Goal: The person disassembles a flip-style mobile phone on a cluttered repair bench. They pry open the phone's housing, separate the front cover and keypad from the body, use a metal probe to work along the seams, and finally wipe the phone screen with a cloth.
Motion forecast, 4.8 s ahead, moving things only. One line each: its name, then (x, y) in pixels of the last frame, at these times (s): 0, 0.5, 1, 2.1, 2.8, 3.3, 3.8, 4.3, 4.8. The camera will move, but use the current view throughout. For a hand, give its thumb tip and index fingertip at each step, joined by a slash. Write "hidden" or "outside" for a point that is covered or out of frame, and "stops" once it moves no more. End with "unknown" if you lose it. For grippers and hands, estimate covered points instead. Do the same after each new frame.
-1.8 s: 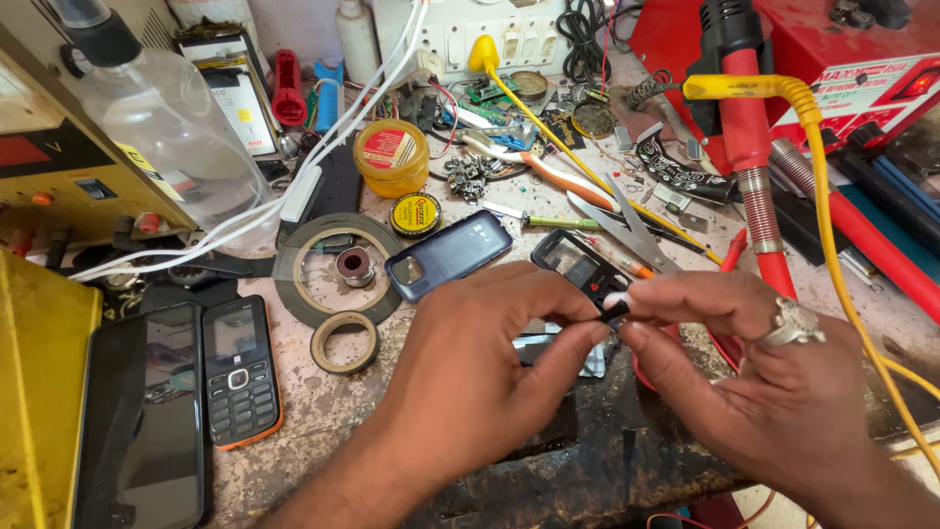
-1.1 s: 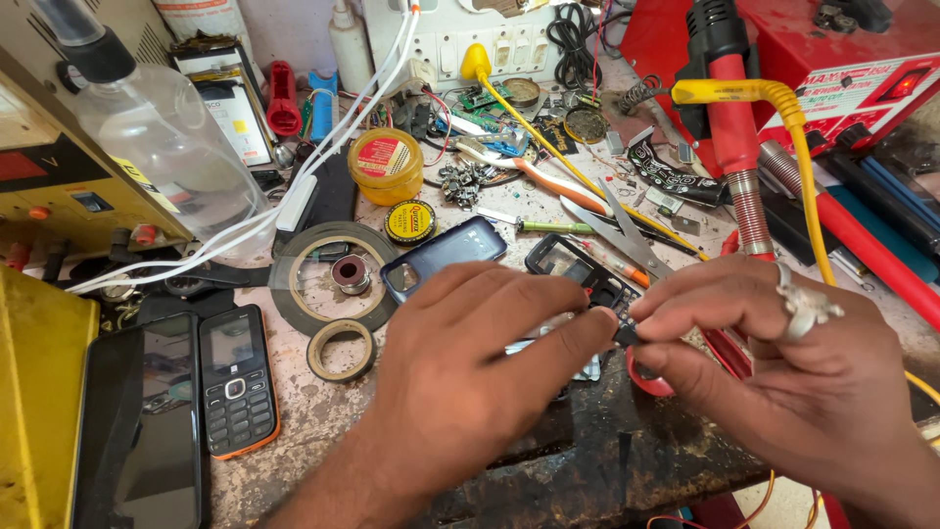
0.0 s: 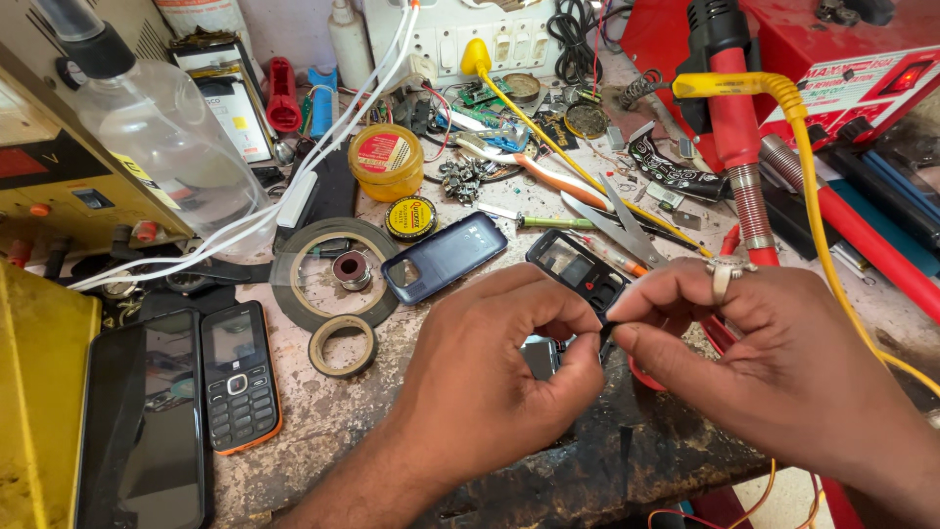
red-handled scissors: (656, 264) (659, 287) (663, 290) (644, 412) (637, 418) (636, 416) (636, 416) (628, 416) (707, 344)
black adhesive tape strip: (605, 332) (577, 286) (571, 280) (556, 263) stops
left hand: (589, 349)/(582, 332) (566, 293)/(567, 293) (556, 292)/(557, 289) (536, 272)/(544, 265) (534, 270)/(546, 267) (530, 268)/(542, 266) (530, 269)/(542, 267) stops
right hand: (631, 345)/(626, 323) (643, 354)/(669, 322) (649, 364)/(725, 323) (681, 469)/(671, 439) (688, 497)/(662, 436) (688, 497)/(664, 433) (690, 500)/(667, 435) (696, 497)/(665, 443) (715, 429)/(724, 349)

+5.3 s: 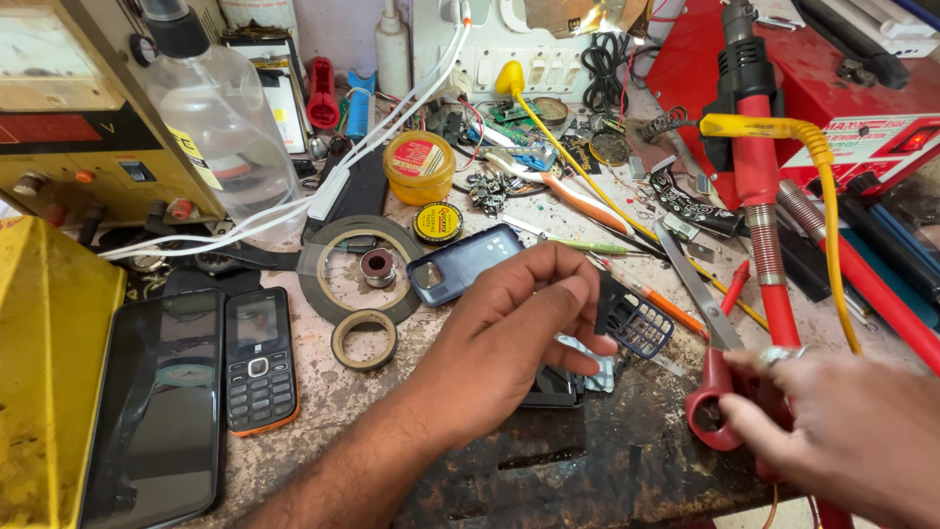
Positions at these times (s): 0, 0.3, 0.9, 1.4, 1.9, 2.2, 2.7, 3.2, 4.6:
red-handled scissors: (721, 341) (714, 362) stops
black phone body without its front cover: (549, 388) (549, 388) (549, 388) (549, 347) (567, 231) (555, 208) (543, 190) (552, 197) (551, 198)
black adhesive tape strip: (604, 298) (622, 322) (632, 296) (578, 286) (646, 175) (657, 177) (676, 211) (611, 289) (605, 287)
left hand: (578, 281)/(595, 303) (588, 337)/(601, 332) (577, 419)/(554, 267) (527, 392)/(554, 274) (544, 290)/(492, 122) (563, 273)/(568, 216) (560, 285)/(566, 213) (566, 304)/(574, 214) (580, 305)/(575, 219)
right hand: (728, 412)/(739, 365) (673, 335)/(653, 307) (660, 292)/(643, 291) (611, 347)/(590, 292) (665, 248)/(676, 184) (646, 263)/(681, 185) (696, 263)/(704, 223) (658, 282)/(640, 274) (642, 287)/(632, 277)

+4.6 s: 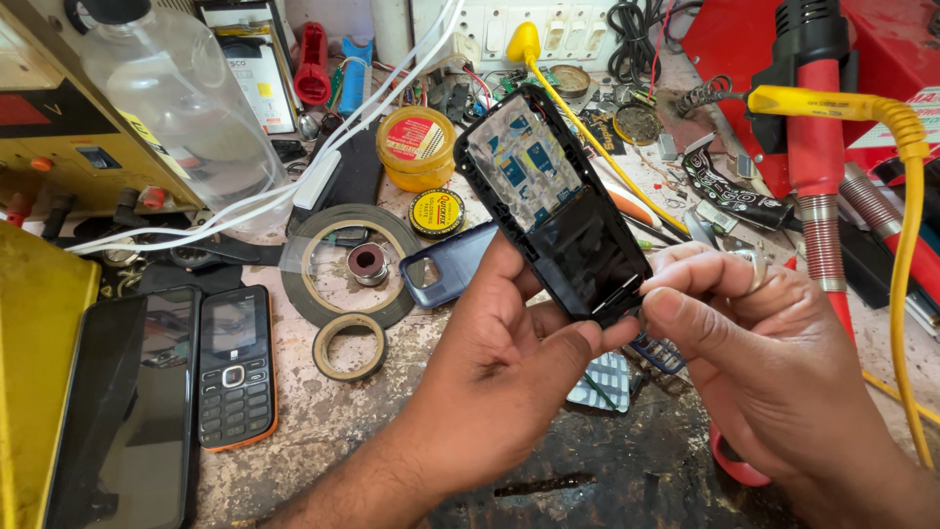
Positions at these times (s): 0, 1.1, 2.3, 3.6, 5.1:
black phone body without its front cover: (552, 206) (557, 207) (553, 208) (564, 214) (576, 218)
black adhesive tape strip: (623, 303) (624, 308) (616, 303) (627, 310) (628, 321)
left hand: (589, 333)/(587, 223) (597, 329)/(590, 217) (590, 329)/(586, 232) (603, 336)/(597, 240) (606, 343)/(601, 238)
right hand: (669, 305)/(657, 293) (668, 307)/(657, 293) (657, 311)/(657, 298) (659, 327)/(665, 301) (662, 319)/(670, 301)

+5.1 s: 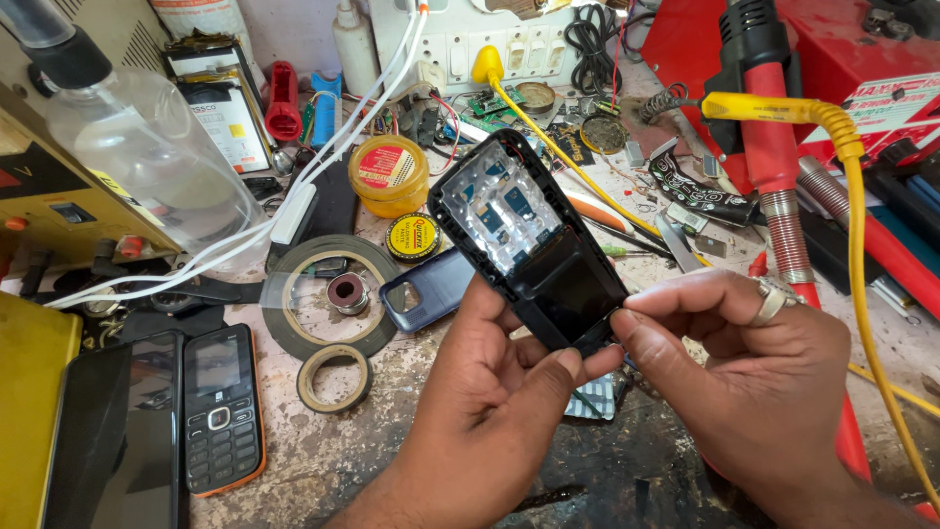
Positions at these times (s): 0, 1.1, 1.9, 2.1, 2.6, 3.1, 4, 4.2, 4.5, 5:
right hand: (628, 327)/(634, 310) (639, 352)/(617, 330) (657, 336)/(638, 313) (680, 316)/(660, 299) (656, 340)/(638, 318) (629, 362)/(607, 346) (635, 364)/(604, 340) (663, 339)/(639, 317) (654, 326)/(670, 295) (649, 339)/(654, 304)

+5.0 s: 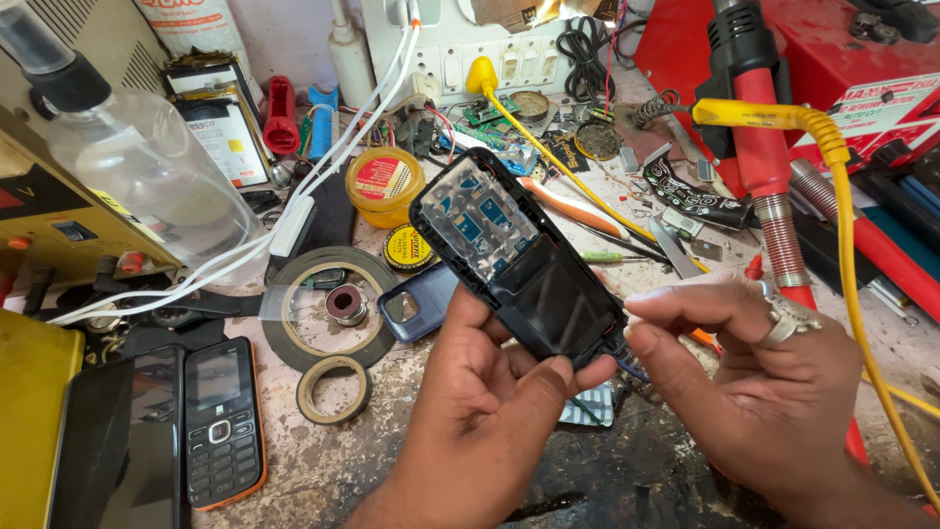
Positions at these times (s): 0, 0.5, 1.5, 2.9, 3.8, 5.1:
black phone body without its front cover: (517, 257) (521, 260) (451, 223) (437, 225) (425, 210) (445, 232)
black metal tweezers: hidden hidden (635, 249) (637, 271) (692, 234) (684, 227)
left hand: (559, 366)/(538, 264) (563, 367)/(547, 272) (500, 310)/(481, 240) (469, 302)/(462, 228) (502, 303)/(460, 235) (530, 321)/(509, 261)
right hand: (643, 346)/(647, 312) (640, 356)/(644, 315) (659, 268)/(667, 252) (647, 293)/(648, 267) (704, 224)/(704, 208) (693, 233)/(654, 213)

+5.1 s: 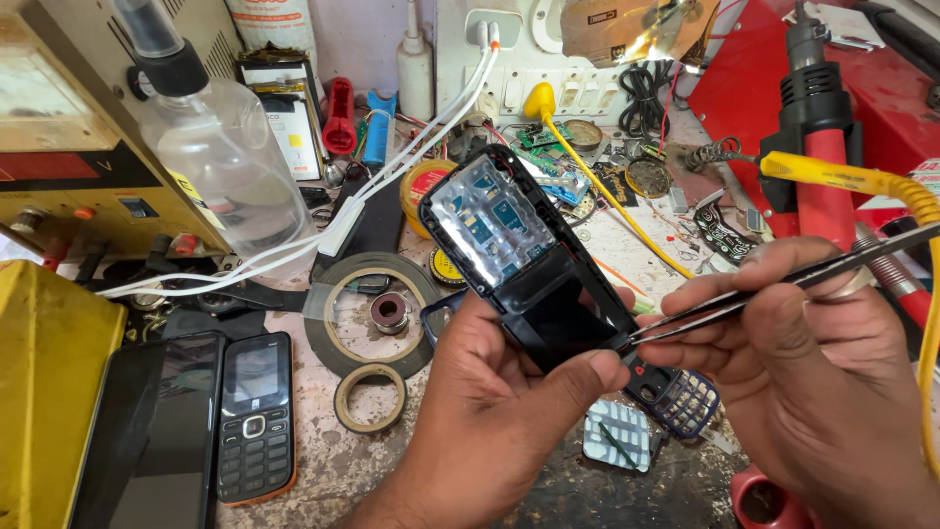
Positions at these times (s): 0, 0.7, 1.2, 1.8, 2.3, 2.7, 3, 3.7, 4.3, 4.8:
black phone body without its front cover: (526, 260) (526, 269) (525, 272) (526, 272) (531, 270) (538, 274) (540, 266) (532, 458) (534, 441) (538, 442)
black metal tweezers: (778, 288) (776, 312) (784, 312) (783, 339) (783, 332) (832, 304) (776, 264) (647, 262) (611, 274) (604, 272)
left hand: (608, 363)/(587, 298) (608, 369)/(611, 305) (608, 377)/(621, 317) (608, 373)/(619, 313) (606, 371)/(609, 317) (542, 307)/(582, 266) (587, 337)/(646, 311) (471, 350)/(525, 361) (500, 340)/(551, 367) (500, 345)/(542, 366)
right hand: (789, 296)/(743, 269) (786, 322)/(759, 301) (799, 325)/(765, 297) (770, 355)/(766, 321) (775, 344)/(766, 309) (843, 308)/(759, 306) (678, 353)/(729, 335) (601, 353)/(656, 336) (580, 347)/(623, 336) (572, 342)/(613, 337)

